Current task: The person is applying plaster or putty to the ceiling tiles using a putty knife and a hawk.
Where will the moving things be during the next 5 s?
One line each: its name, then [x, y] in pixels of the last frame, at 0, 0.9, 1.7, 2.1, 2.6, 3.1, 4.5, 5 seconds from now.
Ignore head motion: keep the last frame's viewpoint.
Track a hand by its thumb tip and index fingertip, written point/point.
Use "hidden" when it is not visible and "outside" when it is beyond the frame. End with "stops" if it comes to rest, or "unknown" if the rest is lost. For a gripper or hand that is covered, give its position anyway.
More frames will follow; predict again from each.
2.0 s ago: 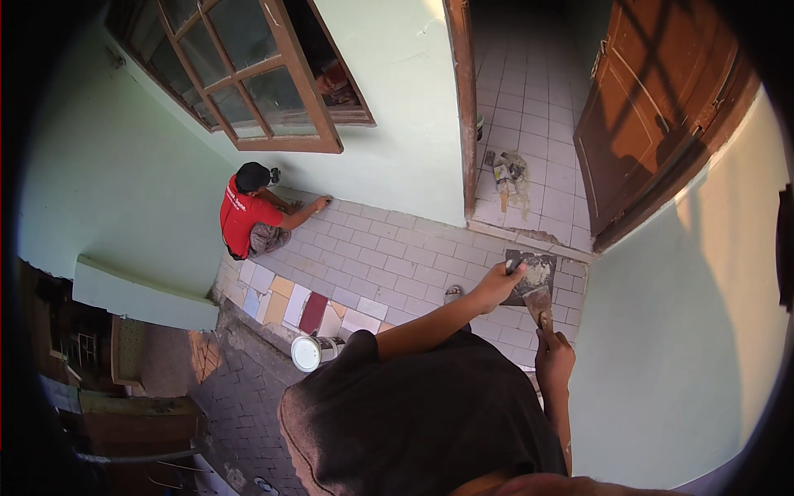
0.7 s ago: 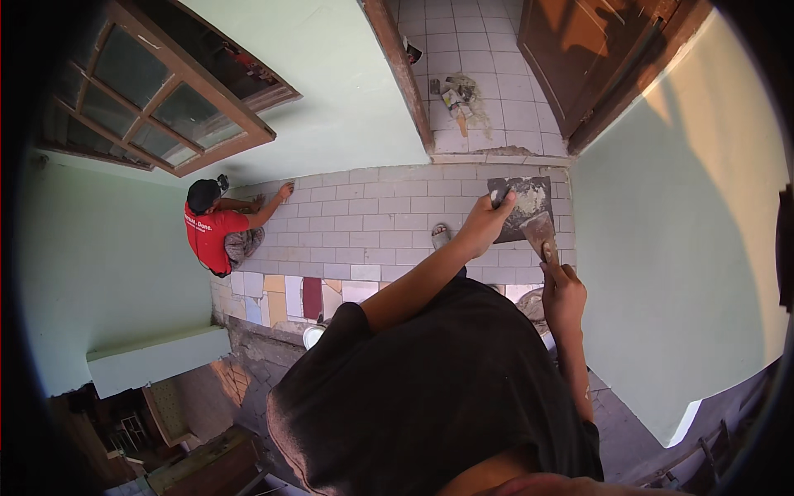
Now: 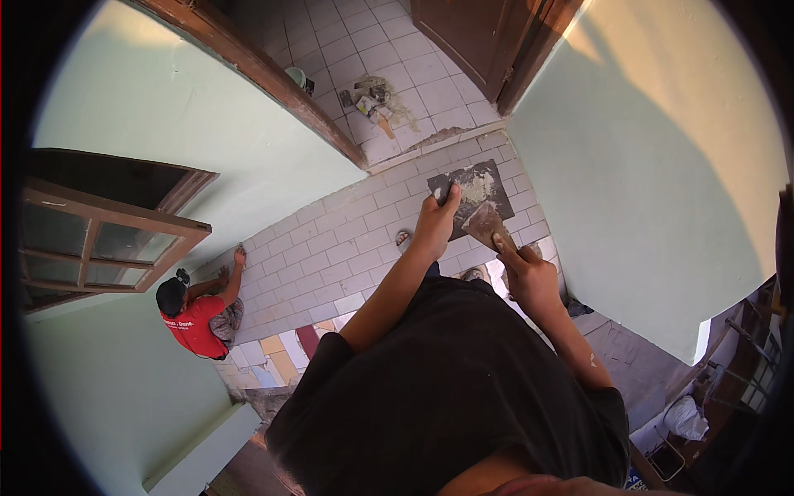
dark square putty board: [471, 196] [451, 140] [516, 86] [525, 78] [507, 70] [497, 65] [458, 61] [450, 48]
wooden-handled putty knife: [498, 239] [496, 187] [527, 128] [545, 115] [539, 102] [525, 98] [489, 91] [474, 77]
left hand: [453, 181]/[461, 201] [434, 125]/[442, 145] [505, 81]/[516, 101] [522, 77]/[520, 88] [508, 70]/[504, 83] [495, 64]/[495, 80] [452, 57]/[450, 80] [446, 46]/[450, 62]
right hand: [507, 261]/[499, 242] [504, 192]/[494, 209] [531, 119]/[543, 140] [551, 105]/[560, 131] [543, 90]/[553, 118] [528, 88]/[543, 115] [489, 77]/[508, 104] [475, 65]/[491, 88]

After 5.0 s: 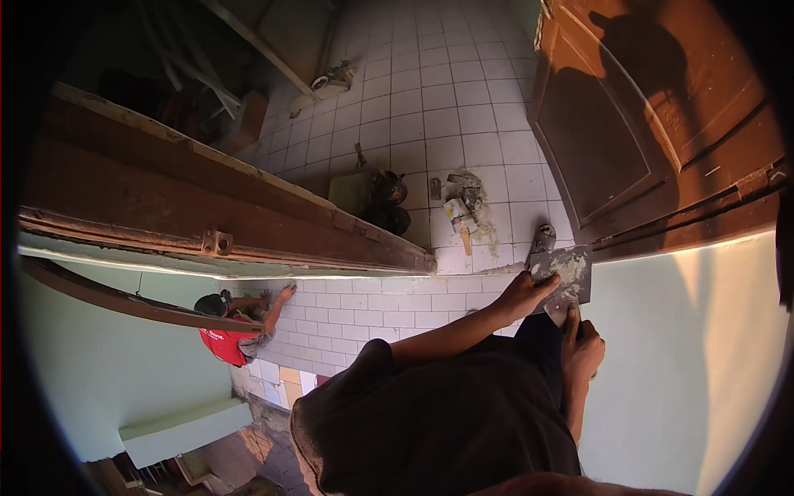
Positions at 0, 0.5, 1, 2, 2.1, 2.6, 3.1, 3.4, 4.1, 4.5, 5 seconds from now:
dark square putty board: [562, 275] [565, 155] [543, 115] [462, 68] [465, 65] [461, 12] outside outside outside outside outside
wooden-handled putty knife: [567, 319] [593, 194] [588, 151] [509, 86] [513, 82] [501, 30] [498, 15] [486, 10] outside outside outside
left hand: [558, 278]/[555, 286] [568, 158]/[566, 173] [542, 109]/[542, 134] [460, 69]/[473, 84] [463, 66]/[475, 78] [455, 10]/[466, 23] outside/[466, 4] outside outside outside outside
right hand: [575, 310]/[576, 335] [595, 179]/[605, 205] [583, 143]/[591, 154] [503, 71]/[529, 92] [506, 69]/[532, 88] [493, 18]/[516, 37] [494, 8]/[510, 22] [491, 8]/[484, 10] outside outside outside

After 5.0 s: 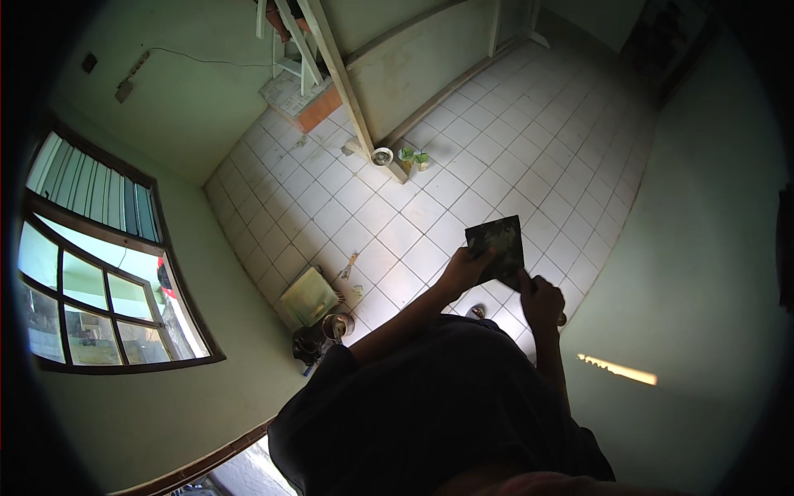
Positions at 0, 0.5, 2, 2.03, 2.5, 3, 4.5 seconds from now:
dark square putty board: [495, 247] [501, 250] [496, 239] [497, 239] [489, 239] [486, 244] [507, 164]
wooden-handled putty knife: [522, 284] [518, 292] [531, 281] [525, 285] [522, 276] [536, 295] [528, 229]
left hand: [493, 249]/[497, 255] [497, 252]/[501, 255] [497, 244]/[501, 246] [497, 244]/[501, 247] [490, 242]/[495, 247] [486, 240]/[487, 247] [509, 161]/[504, 167]
right hand: [522, 273]/[532, 292] [519, 281]/[530, 300] [532, 274]/[539, 297] [528, 275]/[536, 298] [526, 271]/[532, 295] [543, 291]/[543, 312] [526, 229]/[527, 231]

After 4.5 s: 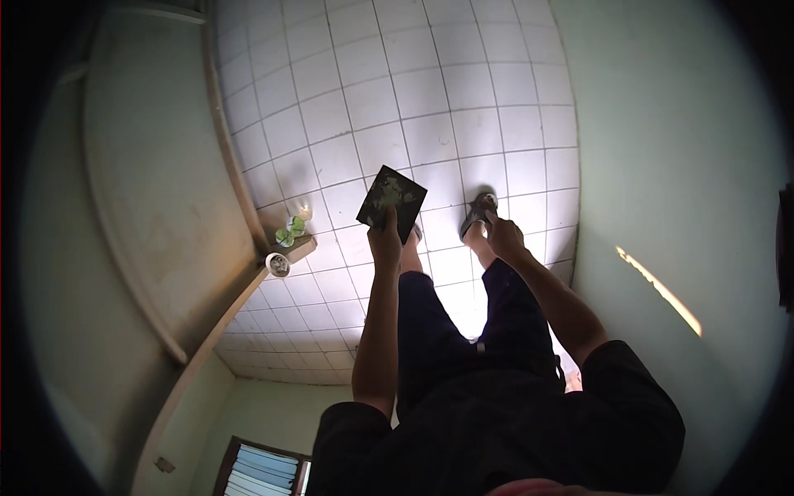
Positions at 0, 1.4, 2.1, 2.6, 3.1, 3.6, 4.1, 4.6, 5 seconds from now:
dark square putty board: [392, 202] [407, 170] [406, 173] [407, 173] [414, 170] [387, 174] [362, 184] stops
wooden-handled putty knife: [489, 216] [452, 143] [460, 142] [457, 154] [478, 146] [470, 143] [408, 162] [403, 152] [407, 146]
left hand: [391, 204]/[391, 203] [406, 172]/[408, 174] [406, 178]/[406, 180] [409, 177]/[410, 179] [412, 174]/[413, 176] [388, 174]/[394, 182] [365, 183]/[371, 189] [363, 186]/[367, 195] [366, 188]/[362, 194]
right hand: [487, 224]/[488, 216] [450, 152]/[451, 151] [456, 151]/[458, 150] [458, 163]/[458, 160] [478, 156]/[479, 153] [472, 153]/[473, 151] [409, 171]/[408, 158] [405, 163]/[407, 159] [408, 157]/[411, 156]

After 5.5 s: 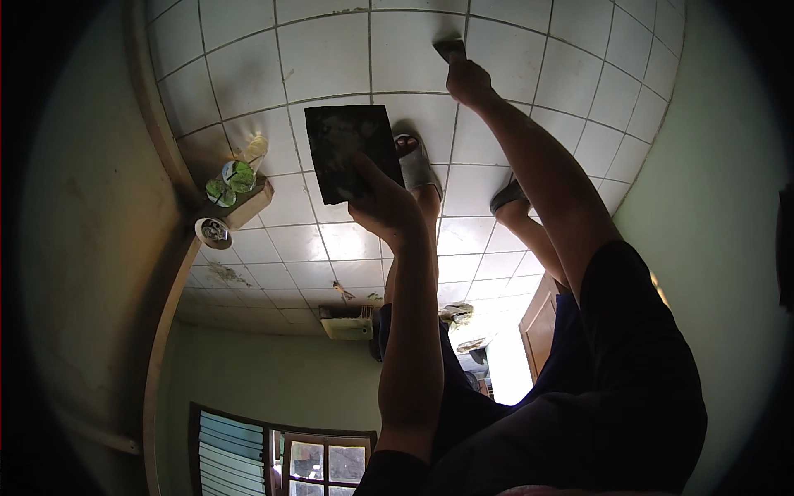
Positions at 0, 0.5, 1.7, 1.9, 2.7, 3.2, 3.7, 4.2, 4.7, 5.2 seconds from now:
dark square putty board: [352, 151] [361, 150] [302, 183] [299, 189] [286, 214] [282, 214] [288, 201] [291, 198] [293, 184] [367, 164]
wooden-handled putty knife: [453, 53] [438, 65] [297, 68] [306, 80] [304, 62] [300, 71] [290, 62] [338, 69] [339, 46] [463, 121]
left hand: [365, 162]/[362, 163] [375, 153]/[375, 158] [321, 190]/[305, 185] [317, 195]/[309, 191] [293, 220]/[309, 211] [292, 222]/[299, 215] [305, 214]/[304, 207] [310, 208]/[304, 204] [319, 202]/[302, 195] [401, 188]/[378, 180]
right hand: [454, 74]/[455, 73] [442, 81]/[444, 78] [309, 83]/[314, 81] [321, 94]/[325, 92] [316, 72]/[320, 69] [315, 81]/[317, 77] [308, 72]/[313, 69] [349, 78]/[354, 73] [353, 58]/[355, 53] [477, 132]/[472, 121]

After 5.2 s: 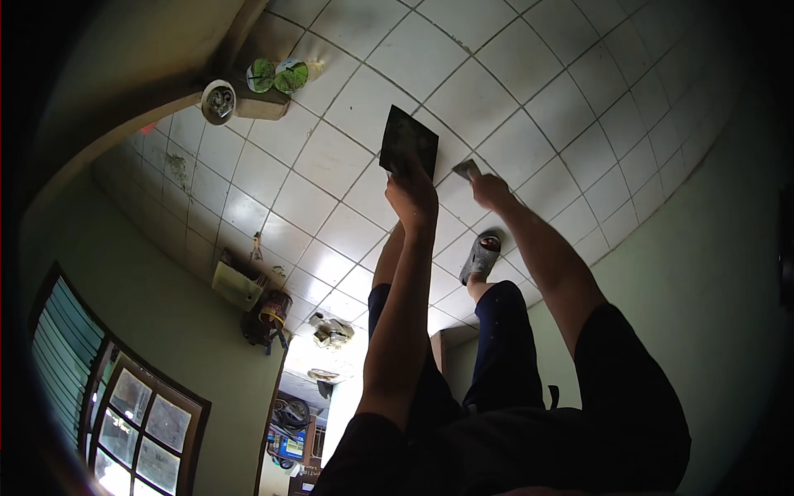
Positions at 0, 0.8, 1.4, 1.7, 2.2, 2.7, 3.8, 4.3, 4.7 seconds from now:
dark square putty board: [409, 144] [625, 419] [632, 458] [618, 490] [612, 490] [613, 467] [618, 468] [610, 466] [606, 484]
wooden-handled putty knife: [469, 171] [608, 441] [606, 491] [599, 492] [596, 487] [587, 482] [589, 471] [561, 482] [563, 491]
left hand: [417, 177]/[409, 159] [617, 446]/[625, 398] [622, 492]/[611, 436] outside/[629, 474] outside/[622, 473] [613, 490]/[620, 453] [624, 495]/[633, 449] outside/[628, 443] outside/[623, 465]
right hand: [473, 185]/[473, 176] [594, 445]/[620, 439] [583, 491]/[606, 493] [572, 489]/outside [567, 485]/[596, 492] [573, 477]/[591, 486] [564, 472]/[594, 473] [543, 481]/[575, 481] [540, 493]/[570, 492]

